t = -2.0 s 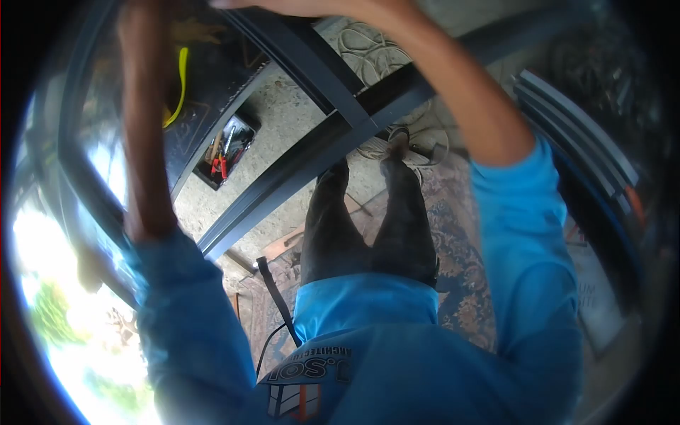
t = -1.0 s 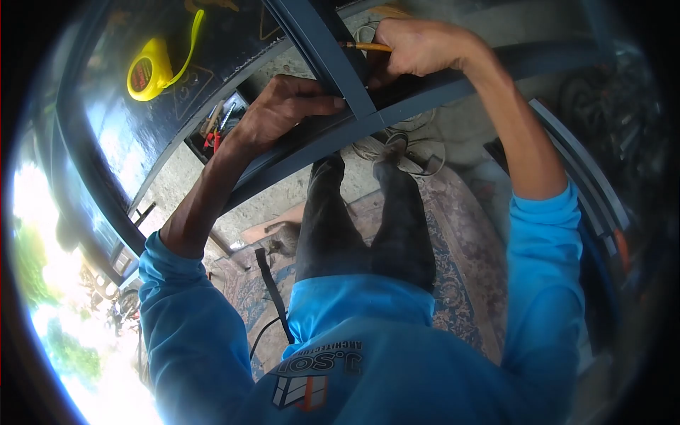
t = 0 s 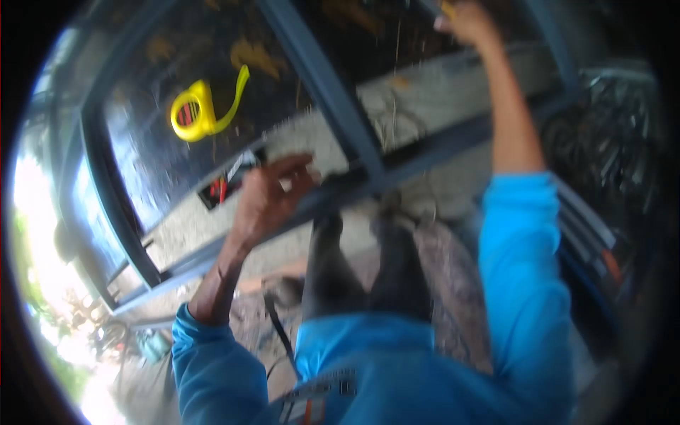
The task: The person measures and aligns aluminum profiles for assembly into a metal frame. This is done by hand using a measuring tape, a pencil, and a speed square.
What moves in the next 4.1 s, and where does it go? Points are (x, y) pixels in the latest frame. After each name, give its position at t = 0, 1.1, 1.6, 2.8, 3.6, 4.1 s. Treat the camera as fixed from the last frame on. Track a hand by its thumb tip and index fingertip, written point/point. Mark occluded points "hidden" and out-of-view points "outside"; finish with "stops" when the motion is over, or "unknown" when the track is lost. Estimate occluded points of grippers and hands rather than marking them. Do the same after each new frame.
yellow pencil: (447, 8) (423, 259) (425, 255) (417, 215) (415, 220) (407, 226)
metal combination square: (431, 6) (364, 198) (364, 194) (368, 196) stops
left hand: (316, 181)/(309, 161) (344, 250)/(360, 196) (347, 238)/(367, 188) (345, 236)/(364, 191) stops
right hand: (439, 22)/(455, 19) (393, 264)/(398, 259) (399, 261)/(403, 259) (419, 223)/(414, 207) (410, 223)/(407, 208) (398, 225)/(396, 209)

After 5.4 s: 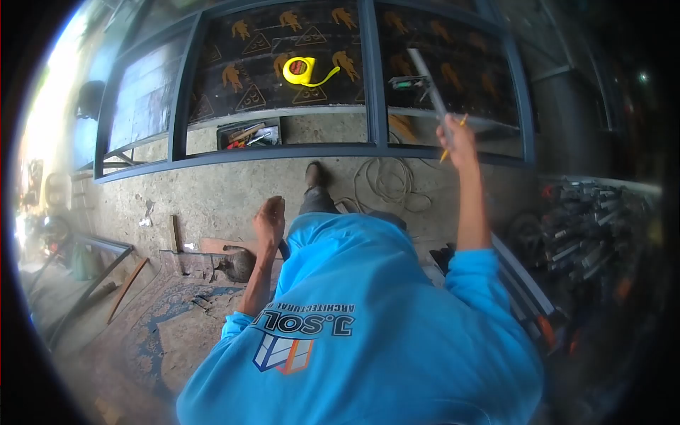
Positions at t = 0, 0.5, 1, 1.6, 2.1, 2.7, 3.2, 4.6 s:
yellow tape measure: (299, 70) (309, 65) (362, 137) (367, 167) (432, 158) (445, 144) (443, 142) (461, 154)
yellow pencil: (454, 138) (465, 69) stops
metal combination square: (427, 85) (425, 44) (420, 47) stops
left hand: (279, 198)/(277, 195) (322, 73)/(306, 53) (344, 112)/(354, 115) (346, 157)/(350, 156) (219, 161)/(223, 154) (171, 156)/(174, 156) stops
right hand: (449, 116)/(440, 120) (424, 52)/(437, 48) (352, 99)/(341, 100) (350, 136)/(335, 144) (430, 163)/(424, 163) (440, 148)/(448, 152) (440, 148)/(447, 152) (439, 149)/(442, 152)

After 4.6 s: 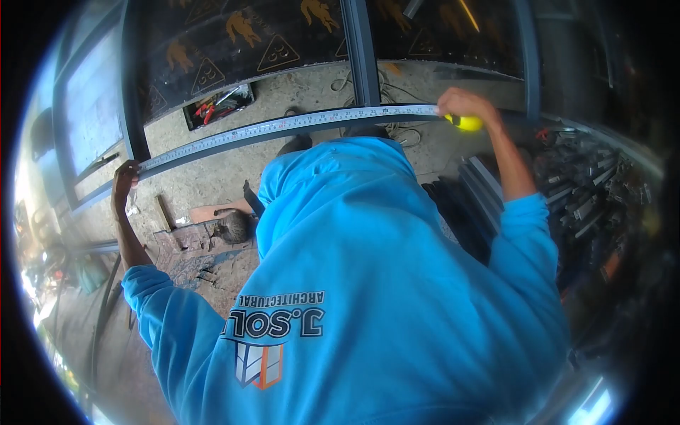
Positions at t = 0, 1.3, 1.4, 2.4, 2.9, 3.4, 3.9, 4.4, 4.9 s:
yellow tape measure: (467, 122) (468, 119) (468, 119) (468, 117) (467, 118) (468, 118) (468, 117) (468, 117) (338, 117)
left hand: (133, 167)/(137, 165) (134, 167)/(139, 165) (134, 167)/(139, 165) (135, 167)/(139, 167) (135, 166)/(138, 167) (136, 166)/(139, 166) (135, 167)/(138, 167) (135, 166)/(139, 164) (317, 75)/(310, 51)
right hand: (440, 113)/(443, 114) (440, 111)/(439, 111) (439, 111)/(439, 111) (439, 112)/(440, 114) (438, 113)/(440, 113) (438, 113)/(439, 112) (437, 112)/(441, 113) (436, 112)/(438, 114) (341, 76)/(327, 82)

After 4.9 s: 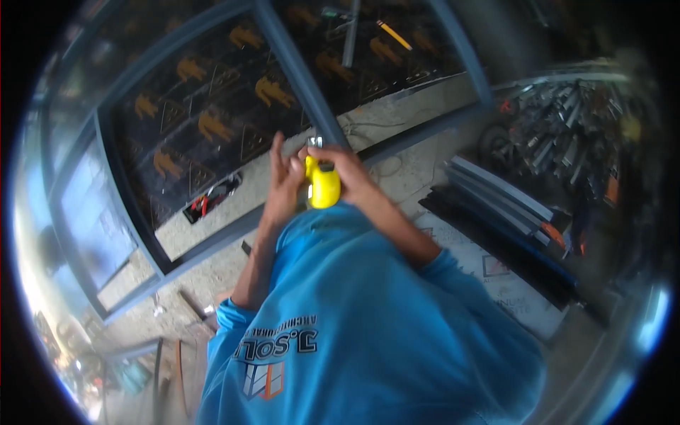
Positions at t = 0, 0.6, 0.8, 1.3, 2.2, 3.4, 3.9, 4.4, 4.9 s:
yellow tape measure: (323, 185) (334, 205) (319, 240) (347, 232) (297, 237) (290, 237) stops
left hand: (295, 158)/(280, 136) (337, 185)/(333, 165) (327, 210)/(325, 209) (349, 199)/(348, 196) (276, 203)/(280, 210) stops
right hand: (313, 152)/(304, 160) (375, 140)/(366, 139) (446, 104)/(442, 95) (440, 136)/(432, 133) (355, 172)/(356, 161) (313, 143)/(324, 112) (307, 147)/(314, 117) (352, 167)/(357, 161) (347, 170)/(352, 155)

